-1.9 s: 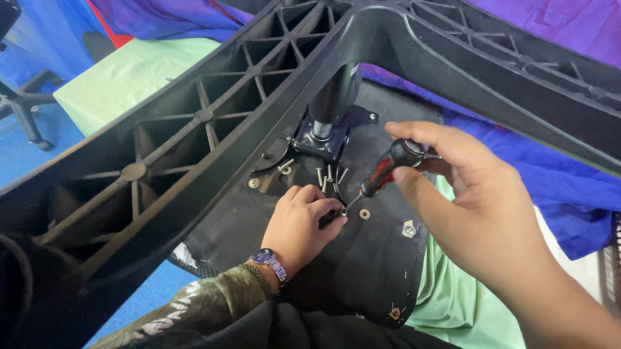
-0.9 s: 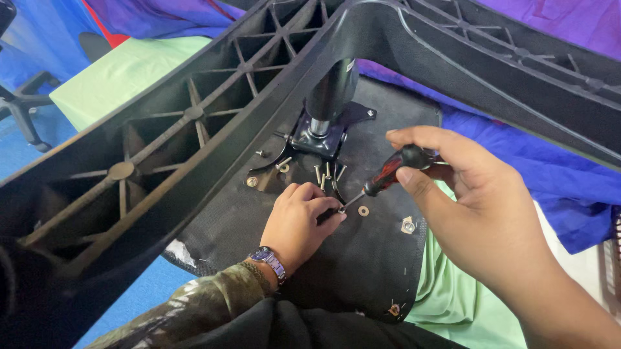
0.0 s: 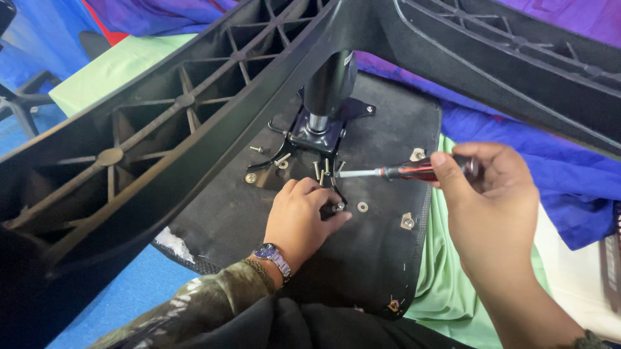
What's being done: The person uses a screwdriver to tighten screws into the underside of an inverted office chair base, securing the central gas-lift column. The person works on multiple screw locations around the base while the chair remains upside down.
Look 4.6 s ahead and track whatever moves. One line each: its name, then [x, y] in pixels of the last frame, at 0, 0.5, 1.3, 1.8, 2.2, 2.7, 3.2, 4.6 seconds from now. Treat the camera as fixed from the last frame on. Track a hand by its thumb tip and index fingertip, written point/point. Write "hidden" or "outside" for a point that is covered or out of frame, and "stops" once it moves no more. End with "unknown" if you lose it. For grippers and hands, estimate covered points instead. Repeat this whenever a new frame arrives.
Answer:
red and black screwdriver: [412, 172] [414, 196] [360, 187] [356, 187] [357, 187] [356, 187] [357, 189] [371, 184]
left hand: [346, 215]/[336, 202] [345, 210]/[330, 204] [341, 220]/[341, 201] [337, 215]/[340, 200] [337, 216]/[335, 198] [345, 214]/[332, 204] [346, 214]/[329, 210] [317, 176]/[310, 179]
right hand: [440, 158]/[454, 151] [457, 209]/[466, 214] [358, 213]/[364, 209] [352, 223]/[348, 211] [352, 224]/[347, 212] [352, 225]/[348, 211] [352, 225]/[349, 211] [376, 209]/[371, 196]

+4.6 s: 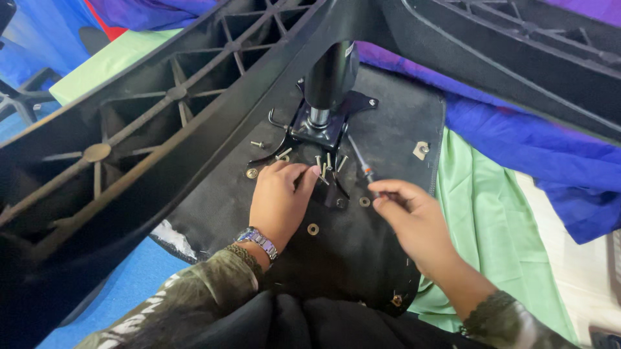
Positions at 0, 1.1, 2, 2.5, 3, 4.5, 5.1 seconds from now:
red and black screwdriver: [371, 177] [433, 174] [471, 163] [463, 165] [447, 166] [443, 178] [435, 175]
metal washer: [312, 229] hidden [353, 171] hidden hidden [352, 168] [352, 168]
silver screw: hidden [400, 208] [400, 208] [399, 204] [400, 200] [406, 196] [406, 194]
left hand: [316, 169]/[310, 172] [301, 224]/[305, 212] [355, 160]/[354, 160] [395, 202]/[398, 191] [391, 203]/[395, 195] stops
right hand: [377, 202]/[371, 189] [444, 187]/[442, 174] [481, 156]/[494, 126] [470, 157]/[483, 126] [452, 163]/[451, 146] [441, 137]/[453, 174] [433, 127]/[433, 161]

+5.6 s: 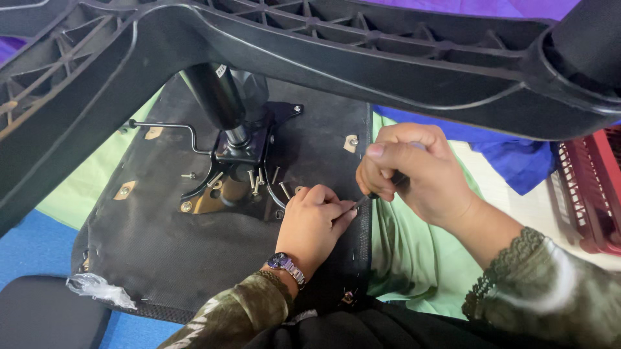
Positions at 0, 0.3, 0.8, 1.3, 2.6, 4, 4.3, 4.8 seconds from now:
red and black screwdriver: [384, 184] [376, 181] [357, 182] [366, 185] [364, 178] [348, 196] [355, 181] [371, 173]
left hand: [351, 214]/[353, 206] [350, 213]/[350, 205] [353, 215]/[351, 208] [354, 213]/[352, 207] [357, 215]/[354, 206] [347, 211]/[342, 212] [351, 210]/[348, 207] [356, 212]/[353, 209]
right hand: [378, 150]/[393, 179] [351, 145]/[363, 162] [340, 137]/[345, 157] [359, 134]/[377, 169] [339, 146]/[349, 161] [320, 162]/[332, 193] [347, 118]/[345, 164] [358, 102]/[378, 148]

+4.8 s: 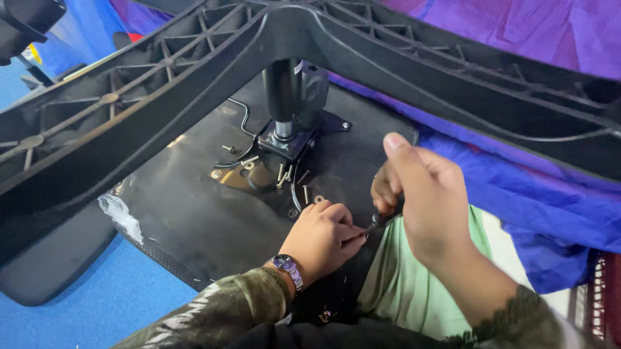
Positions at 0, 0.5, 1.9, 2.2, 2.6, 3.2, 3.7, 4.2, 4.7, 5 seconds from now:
red and black screwdriver: [386, 213] [398, 205] [393, 212] [394, 211] [399, 207] [396, 209] [401, 211] [403, 212] [395, 211] [391, 218]
right hand: [394, 141]/[401, 191] [370, 181]/[388, 197] [385, 224]/[387, 200] [391, 224]/[387, 195] [397, 214]/[396, 177] [400, 214]/[397, 173] [405, 208]/[397, 174] [408, 213]/[397, 172] [402, 211]/[394, 171] [389, 215]/[379, 179]

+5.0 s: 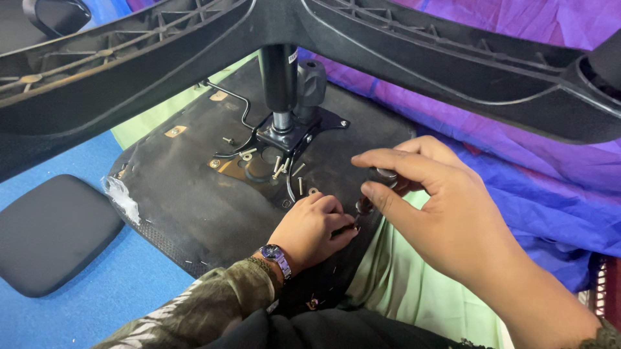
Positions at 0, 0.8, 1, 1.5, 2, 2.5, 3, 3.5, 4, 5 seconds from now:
red and black screwdriver: [371, 196] [371, 191] [370, 189] [369, 188] [364, 186] [365, 183] [364, 189] [359, 190] stops
silver screw: [356, 227] [355, 226] [355, 225] [352, 225] [345, 223] [336, 220] stops
left hand: [353, 236]/[349, 226] [353, 234]/[350, 223] [352, 233]/[350, 223] [350, 233]/[347, 224] [345, 232]/[346, 221] [340, 229]/[341, 219] [337, 229]/[338, 220] stops
right hand: [369, 192]/[360, 158] [380, 188]/[370, 152] [363, 189]/[365, 153] [372, 187]/[368, 153] [373, 188]/[368, 156] [378, 183]/[375, 144] [381, 190]/[375, 149] [373, 194]/[370, 149] [372, 192]/[371, 151] [368, 194]/[364, 156]

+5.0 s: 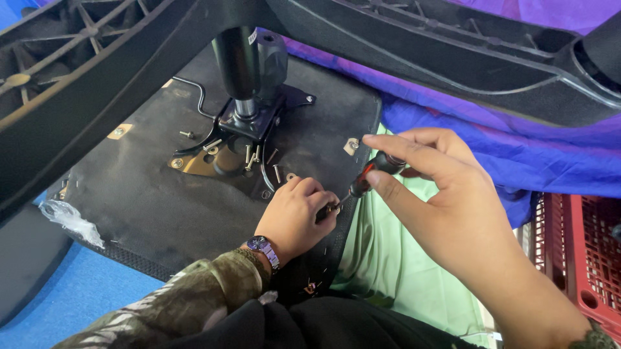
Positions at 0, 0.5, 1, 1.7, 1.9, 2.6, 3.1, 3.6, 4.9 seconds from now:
right hand: [379, 181]/[372, 142] [376, 181]/[374, 140] [379, 175]/[380, 137] [389, 178]/[383, 143] [377, 180]/[376, 144] [379, 179]/[373, 148] [382, 179]/[370, 154] [383, 179]/[372, 147] [390, 180]/[384, 138]

